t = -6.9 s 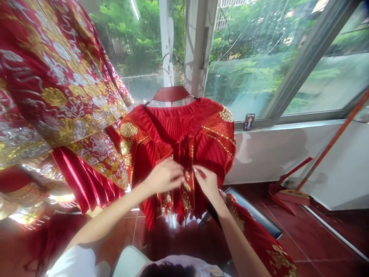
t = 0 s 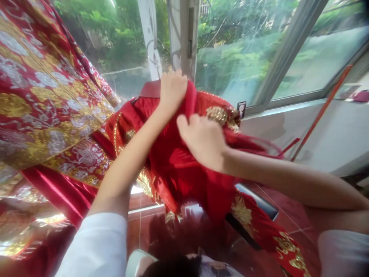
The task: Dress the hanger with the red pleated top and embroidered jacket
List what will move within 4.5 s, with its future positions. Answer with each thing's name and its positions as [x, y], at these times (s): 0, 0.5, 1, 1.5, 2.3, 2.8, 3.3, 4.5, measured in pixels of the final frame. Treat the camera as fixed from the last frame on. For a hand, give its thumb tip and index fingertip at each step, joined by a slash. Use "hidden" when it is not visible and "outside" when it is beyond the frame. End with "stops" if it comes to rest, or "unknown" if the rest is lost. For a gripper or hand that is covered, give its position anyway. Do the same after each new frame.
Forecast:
red pleated garment with gold embroidery: [182, 154] [173, 152] [180, 151] [194, 151] [175, 154] [178, 154] [179, 158] [171, 159]
left hand: [183, 79]/[186, 85] [139, 97]/[137, 81] [187, 84]/[186, 91] unknown
right hand: [194, 119]/[186, 115] [196, 105]/[206, 99] [221, 95]/[221, 99] [201, 90]/[201, 92] [206, 121]/[208, 123] [229, 97]/[229, 102] [214, 95]/[212, 101] [226, 134]/[228, 125]

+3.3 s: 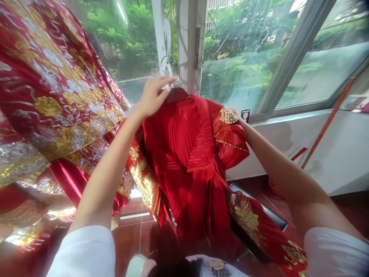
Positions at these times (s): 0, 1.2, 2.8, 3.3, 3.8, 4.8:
red pleated garment with gold embroidery: [184, 160] [177, 160] [183, 162] [185, 157] [183, 156] [183, 151]
right hand: [219, 102]/[218, 108] [231, 138]/[232, 129] [223, 128]/[224, 117] [200, 152]/[194, 149] [207, 171]/[202, 168] [176, 173]/[175, 176]

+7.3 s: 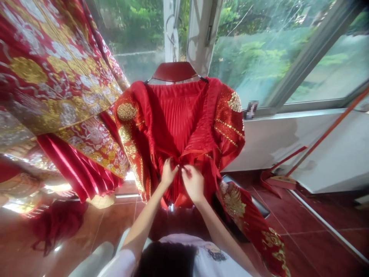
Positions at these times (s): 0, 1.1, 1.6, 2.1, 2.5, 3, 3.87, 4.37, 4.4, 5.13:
left hand: [177, 167]/[175, 160] [173, 176]/[173, 177] [171, 174]/[174, 175] [170, 177]/[173, 180] [167, 178]/[170, 180] [166, 177]/[168, 177] [175, 160]/[179, 165] [151, 144]/[150, 139] [151, 138]/[150, 133] [173, 150]/[171, 151]
right hand: [186, 169]/[186, 167] [173, 172]/[176, 179] [173, 160]/[175, 164] [176, 138]/[174, 142] [172, 141]/[173, 146] [184, 151]/[182, 152] [171, 149]/[171, 154] [172, 152]/[174, 157] [172, 152]/[174, 157] [177, 155]/[178, 159]

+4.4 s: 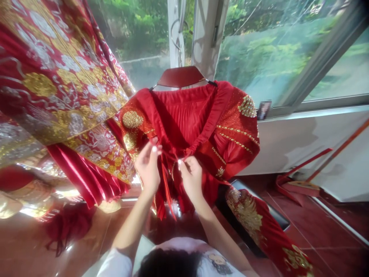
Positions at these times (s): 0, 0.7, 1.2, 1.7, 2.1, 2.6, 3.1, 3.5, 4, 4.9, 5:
red pleated garment with gold embroidery: [188, 144] [190, 146] [191, 142] [189, 145] [189, 146] [188, 146] [188, 146] [189, 146] [183, 146] [187, 150] [187, 152]
left hand: [157, 146]/[156, 141] [181, 158]/[178, 158] unknown
right hand: [180, 160]/[182, 165] [184, 163]/[186, 167] [179, 163]/[181, 170] [182, 166]/[184, 170] [181, 165]/[183, 170] [182, 165]/[186, 171] [186, 165]/[185, 168] [213, 143]/[209, 147] [209, 136]/[204, 137] [204, 121]/[198, 125] [199, 116]/[197, 122]

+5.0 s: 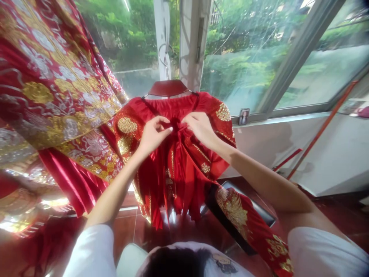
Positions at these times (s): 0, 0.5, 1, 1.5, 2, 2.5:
red pleated garment with gold embroidery: [176, 152] [175, 160] [177, 157] [175, 152] stops
left hand: [171, 129]/[169, 125] [147, 109]/[138, 107] [147, 102]/[148, 104] [168, 111]/[168, 114] [154, 121]/[152, 122] [158, 112]/[153, 116]
right hand: [185, 121]/[184, 126] [208, 104]/[202, 105] [175, 109]/[169, 109] [173, 107]/[168, 112] [188, 111]/[189, 113] [189, 112]/[192, 114]

